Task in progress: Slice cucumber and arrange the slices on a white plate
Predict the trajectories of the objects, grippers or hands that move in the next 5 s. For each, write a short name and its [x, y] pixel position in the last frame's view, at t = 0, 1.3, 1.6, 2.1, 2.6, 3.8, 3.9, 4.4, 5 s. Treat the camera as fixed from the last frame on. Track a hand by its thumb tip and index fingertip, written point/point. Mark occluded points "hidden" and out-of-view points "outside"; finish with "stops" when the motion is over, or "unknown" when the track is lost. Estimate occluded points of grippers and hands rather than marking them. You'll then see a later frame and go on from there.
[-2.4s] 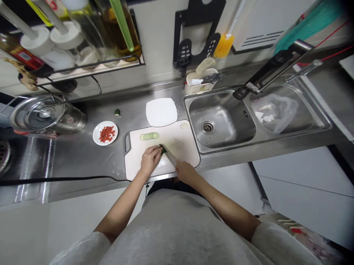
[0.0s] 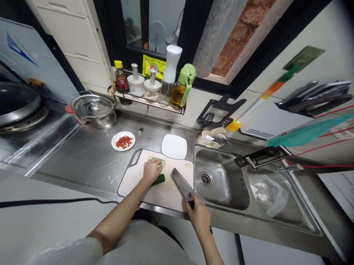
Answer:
kitchen knife: [184, 187] [184, 184] [184, 184] [185, 185] [182, 184] [179, 184] [178, 184] [164, 189] [159, 186]
large cucumber piece: [159, 180] [136, 153] [136, 153] [134, 158] stops
cucumber slice: [163, 163] [162, 163] [162, 163] [162, 163] [163, 163] [154, 175] stops
left hand: [161, 167]/[161, 165] [138, 159]/[134, 150] [139, 159]/[133, 150] [147, 167]/[146, 161] [162, 164]/[163, 159] [150, 173]/[153, 171] [150, 173]/[153, 171] [147, 172]/[149, 171] [147, 172]/[150, 171]
right hand: [188, 200]/[191, 194] [187, 196]/[190, 191] [186, 196]/[189, 191] [187, 197]/[190, 192] [185, 196]/[186, 192] [182, 196]/[183, 192] [181, 196]/[182, 192] [172, 201]/[171, 200] [167, 200]/[165, 200]

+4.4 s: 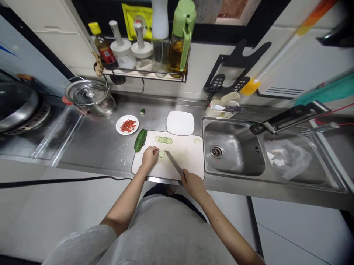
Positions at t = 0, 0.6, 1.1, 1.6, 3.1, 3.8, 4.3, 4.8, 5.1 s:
kitchen knife: [175, 164] [169, 162] [169, 163] [169, 162] [182, 163] [185, 161] [188, 160] [187, 160] [178, 162]
cucumber slice: [161, 154] [161, 154] [162, 154] [162, 154] [147, 158] [145, 159] [145, 159] [145, 159] hidden
cucumber slice: [169, 141] [169, 141] [169, 141] [169, 141] [169, 141] [169, 141] [170, 141] [168, 147] [161, 157]
left hand: [156, 151]/[159, 150] [157, 151]/[159, 150] [157, 151]/[159, 150] [157, 151]/[159, 150] [143, 158]/[144, 155] [160, 149]/[161, 145] [168, 141]/[170, 139] [166, 147]/[167, 144] [159, 155]/[161, 152]
right hand: [183, 174]/[183, 174] [178, 173]/[177, 174] [178, 173]/[177, 173] [178, 174]/[176, 173] [187, 173]/[187, 169] [190, 172]/[190, 169] [194, 173]/[192, 171] [192, 173]/[191, 171] [187, 175]/[185, 172]

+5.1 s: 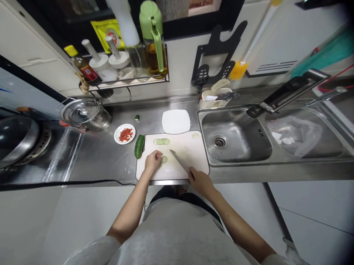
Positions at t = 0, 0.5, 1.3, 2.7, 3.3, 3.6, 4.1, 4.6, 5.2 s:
kitchen knife: [180, 162] [173, 166] [172, 165] [179, 173] [178, 171] [178, 171] [178, 171] [188, 163] [191, 162]
cucumber slice: [164, 159] [163, 159] [163, 159] [164, 160] [150, 163] stops
left hand: [160, 158]/[162, 155] [158, 157]/[159, 155] [158, 157]/[159, 155] [160, 160]/[161, 158] [146, 165]/[147, 163] [144, 164]/[145, 162] [146, 162]/[147, 161] [165, 144]/[165, 140] [164, 143]/[167, 142]
right hand: [190, 173]/[189, 171] [183, 176]/[182, 175] [182, 177]/[181, 176] [192, 186]/[189, 184] [190, 181]/[188, 181] [190, 179]/[187, 180] [189, 180]/[187, 181] [196, 175]/[196, 173] [199, 174]/[199, 173]

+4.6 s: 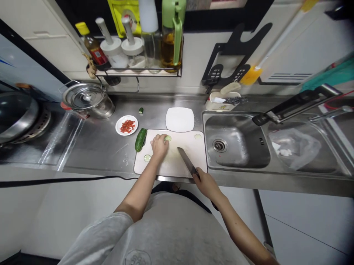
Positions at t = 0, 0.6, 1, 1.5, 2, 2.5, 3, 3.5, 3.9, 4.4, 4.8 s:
kitchen knife: [188, 162] [191, 162] [189, 162] [181, 161] [175, 164] [174, 164] [173, 162] [178, 168] [181, 169] [185, 160] [185, 162]
cucumber slice: [168, 138] [169, 139] [171, 148] [166, 155] stops
left hand: [167, 140]/[167, 136] [166, 140]/[168, 138] [169, 149]/[169, 146] [161, 153]/[163, 150] [161, 152]/[162, 150] [161, 152]/[162, 150] [161, 152]/[162, 150] [160, 152]/[163, 150] [162, 154]/[161, 152] [165, 153]/[163, 152] [163, 154]/[165, 153]
right hand: [195, 174]/[194, 172] [198, 174]/[197, 173] [196, 173]/[196, 172] [189, 171]/[189, 172] [184, 174]/[183, 173] [184, 175]/[181, 173] [184, 175]/[180, 171] [191, 182]/[186, 178] [192, 180]/[190, 177] [191, 170]/[191, 170] [191, 172]/[191, 171]

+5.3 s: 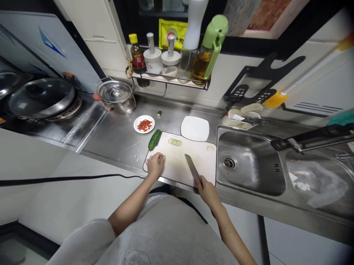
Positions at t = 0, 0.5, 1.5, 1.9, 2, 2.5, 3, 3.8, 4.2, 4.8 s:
kitchen knife: [193, 169] [193, 169] [196, 167] [197, 167] [197, 167] [194, 166] [185, 168] [184, 167] [183, 166] [187, 172]
cucumber slice: [179, 144] [179, 144] [180, 144] [180, 145] [180, 145] [177, 159] stops
left hand: [163, 158]/[163, 158] [155, 159]/[156, 158] [180, 144]/[178, 142] [179, 144]/[180, 144] [179, 146]/[180, 145] [173, 156]/[174, 155] stops
right hand: [198, 180]/[197, 180] [198, 179]/[197, 179] [201, 179]/[200, 180] [202, 179]/[201, 180] [202, 179]/[201, 179] [200, 178]/[199, 178] [193, 180]/[192, 180] [194, 181]/[190, 178] [194, 179]/[191, 176] [200, 189]/[195, 184]

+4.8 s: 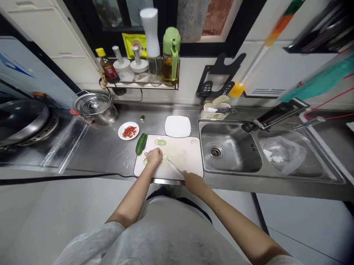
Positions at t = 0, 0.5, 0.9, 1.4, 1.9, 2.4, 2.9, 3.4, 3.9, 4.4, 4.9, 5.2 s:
kitchen knife: [175, 167] [183, 170] [184, 163] [185, 160] [184, 160] [185, 161] [187, 162] [186, 162] [186, 161] [184, 158] [175, 164] [173, 164]
cucumber slice: [165, 157] [166, 157] [164, 157] [148, 160] stops
cucumber slice: [163, 143] [163, 143] [163, 143] [163, 143] [163, 143] [163, 143] [165, 143] [165, 143] [166, 146] [166, 155] [165, 157] [165, 157]
left hand: [160, 154]/[161, 154] [162, 157]/[163, 155] [162, 158]/[162, 157] [144, 161]/[145, 160] [145, 161]/[145, 160] [163, 146]/[162, 143] [164, 143]/[164, 140] [164, 143]/[165, 141] [164, 145]/[167, 146] [163, 154]/[167, 154] [160, 155]/[163, 153] [160, 154]/[163, 152]
right hand: [189, 179]/[185, 177] [192, 181]/[192, 178] [191, 172]/[191, 172] [190, 170]/[191, 171] [190, 170]/[191, 170] [191, 171]/[191, 171] [194, 172]/[192, 168] [194, 172]/[191, 169] [194, 171]/[191, 169] [192, 171]/[190, 168] [185, 174]/[184, 174] [183, 175]/[181, 174]

